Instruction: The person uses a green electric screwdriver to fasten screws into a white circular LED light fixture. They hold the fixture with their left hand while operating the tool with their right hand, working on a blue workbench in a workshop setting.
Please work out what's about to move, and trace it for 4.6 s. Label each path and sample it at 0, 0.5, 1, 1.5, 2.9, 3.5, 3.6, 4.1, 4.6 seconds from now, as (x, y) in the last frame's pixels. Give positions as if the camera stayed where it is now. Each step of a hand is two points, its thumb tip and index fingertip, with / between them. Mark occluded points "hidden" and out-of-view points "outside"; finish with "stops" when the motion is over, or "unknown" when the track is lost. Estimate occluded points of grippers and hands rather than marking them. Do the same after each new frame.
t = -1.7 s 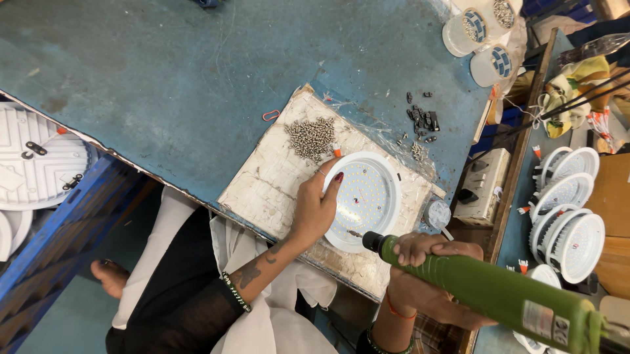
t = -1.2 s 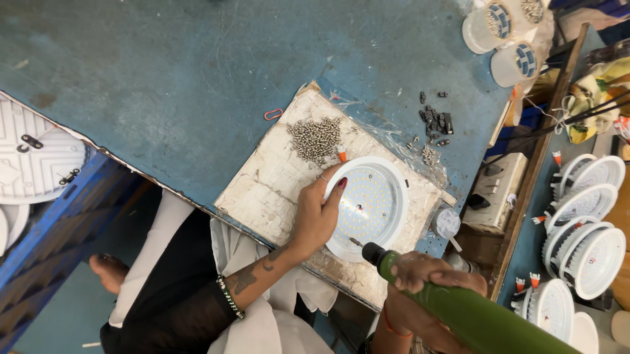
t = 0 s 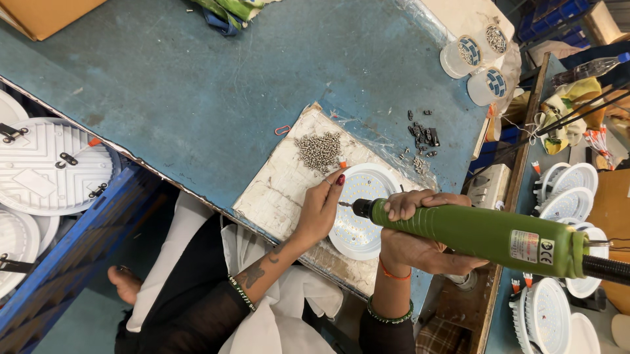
green electric screwdriver: (468, 230) (460, 223) (442, 237) (534, 243) (506, 256) (507, 246) (510, 249) (483, 253) (503, 239)
right hand: (482, 276)/(429, 207) (476, 265)/(415, 200) (456, 276)/(411, 206) (555, 284)/(491, 226) (526, 297)/(472, 231) (526, 292)/(466, 230) (512, 288)/(470, 232) (496, 277)/(472, 235) (521, 279)/(470, 225)

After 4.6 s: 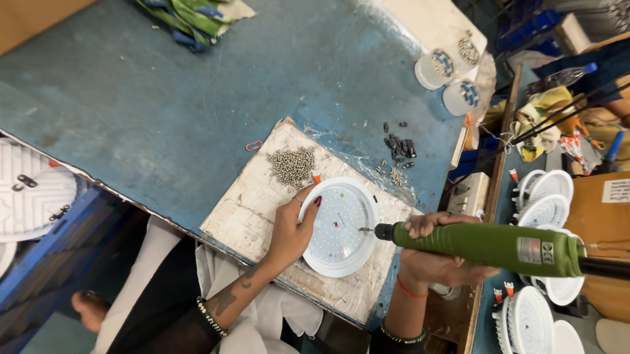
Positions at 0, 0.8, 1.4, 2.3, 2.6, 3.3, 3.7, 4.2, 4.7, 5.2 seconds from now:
green electric screwdriver: (477, 244) (571, 324) (556, 312) (519, 284) (474, 259) (474, 259) (470, 257) (461, 264) (462, 265) (449, 255)
white round LED fixture: (338, 226) (350, 260) (342, 249) (340, 243) (340, 241) (338, 236) (339, 239) stops
left hand: (312, 204)/(316, 186) (355, 300)/(378, 292) (325, 281)/(332, 269) (343, 224)/(341, 224) (345, 224)/(341, 228) (343, 226)/(341, 232) stops
right hand: (497, 284)/(445, 231) outside/(522, 306) outside/(508, 289) (539, 323)/(466, 265) (497, 300)/(435, 239) (494, 303)/(431, 240) (494, 302)/(430, 238) (488, 314)/(424, 240) (483, 313)/(420, 241) (471, 300)/(412, 232)

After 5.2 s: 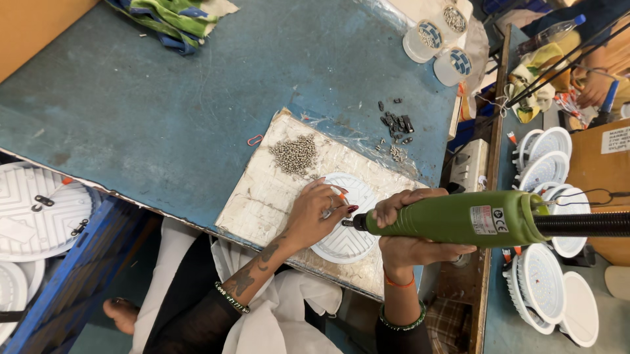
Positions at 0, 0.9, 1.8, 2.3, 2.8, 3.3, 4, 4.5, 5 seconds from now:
green electric screwdriver: (450, 218) (545, 231) (498, 235) (464, 217) (460, 226) (453, 217) (531, 223) (608, 198) (608, 198)
left hand: (349, 209)/(346, 213) (344, 226)/(345, 221) (347, 230)/(356, 211) (347, 230)/(358, 209) (347, 231)/(358, 209) (346, 231)/(357, 210) (344, 221)/(356, 211) (347, 228)/(354, 205) (331, 227)/(342, 204)
right hand: (473, 256)/(414, 201) (514, 248)/(512, 202) (512, 263)/(455, 212) (479, 250)/(436, 197) (475, 257)/(433, 200) (469, 252)/(429, 194) (496, 239)/(525, 211) (354, 227)/(355, 199) (348, 226)/(357, 214)

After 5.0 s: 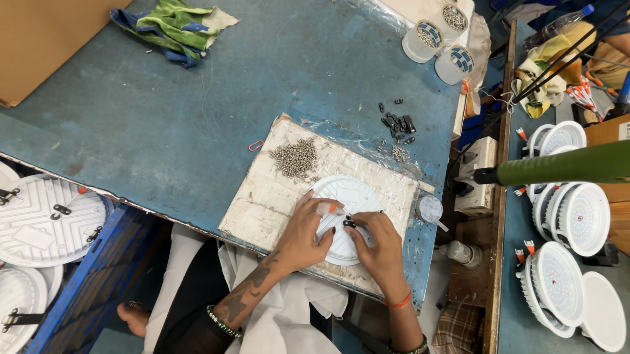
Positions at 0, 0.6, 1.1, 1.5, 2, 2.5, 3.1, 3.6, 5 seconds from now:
white round LED fixture: (345, 219) (344, 219) (344, 221) (345, 216) (342, 220) (342, 217) (340, 216) (340, 220) (353, 229)
small black cable clamp: (349, 223) (348, 223) (361, 218) (371, 214) hidden hidden hidden hidden hidden
left hand: (328, 231)/(338, 207) (325, 211)/(330, 206) (328, 213)/(334, 208) (347, 255)/(356, 240) (338, 230)/(336, 201) (339, 228)/(336, 201) (339, 227)/(323, 188) (331, 225)/(307, 187) (352, 237)/(348, 216)
right hand: (346, 229)/(354, 217) (346, 230)/(351, 219) (377, 218)/(368, 218) (373, 220)/(374, 204) (364, 232)/(357, 216) (363, 220)/(364, 216) (357, 218)/(356, 212) (357, 220)/(355, 215) (375, 238)/(382, 225)

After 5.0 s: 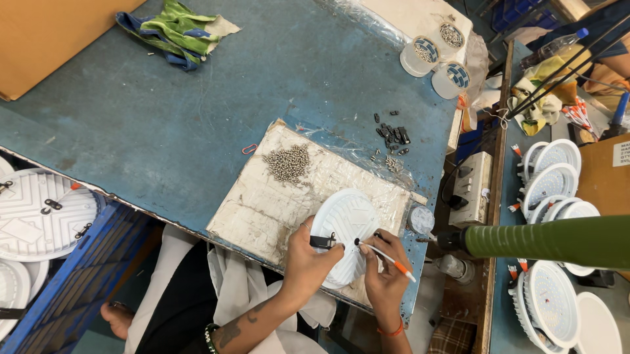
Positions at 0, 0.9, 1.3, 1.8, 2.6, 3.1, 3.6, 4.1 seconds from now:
white round LED fixture: (343, 238) (340, 237) (337, 234) (336, 222) (331, 228) (330, 229) (328, 230) (329, 235)
left hand: (340, 246)/(338, 224) (339, 247)/(334, 222) (328, 238)/(326, 212) (319, 212)/(313, 185) (319, 219)/(312, 193) (320, 220)/(312, 192) (321, 222)/(314, 194) (327, 232)/(322, 202)
right hand: (365, 248)/(372, 236) (357, 251)/(359, 240) (355, 249)/(360, 239) (347, 254)/(340, 238) (346, 228)/(352, 221) (347, 230)/(345, 222) (345, 233)/(343, 226) (348, 243)/(347, 233)

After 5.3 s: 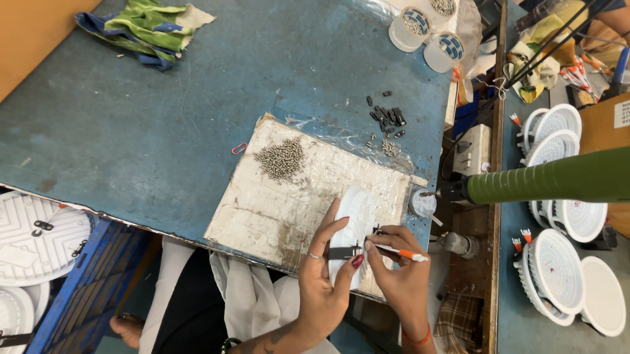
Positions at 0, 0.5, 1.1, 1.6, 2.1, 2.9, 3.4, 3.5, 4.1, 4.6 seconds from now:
white round LED fixture: (351, 237) (361, 244) (352, 240) (330, 220) (326, 216) (326, 212) (327, 214) (328, 214) stops
left hand: (353, 260)/(346, 220) (362, 278)/(360, 248) (347, 259)/(347, 240) (305, 209)/(312, 186) (319, 247)/(338, 231) (316, 255)/(331, 236) (317, 257)/(332, 240) (318, 257)/(331, 240) (324, 259)/(328, 246) (324, 258)/(328, 246)
right hand: (366, 244)/(369, 237) (374, 257)/(377, 250) (371, 260)/(370, 246) (347, 230)/(346, 214) (346, 221)/(339, 212) (338, 205)/(343, 202) (337, 207)/(343, 205) (350, 200)/(341, 195) (342, 228)/(344, 217) (340, 225)/(341, 217)

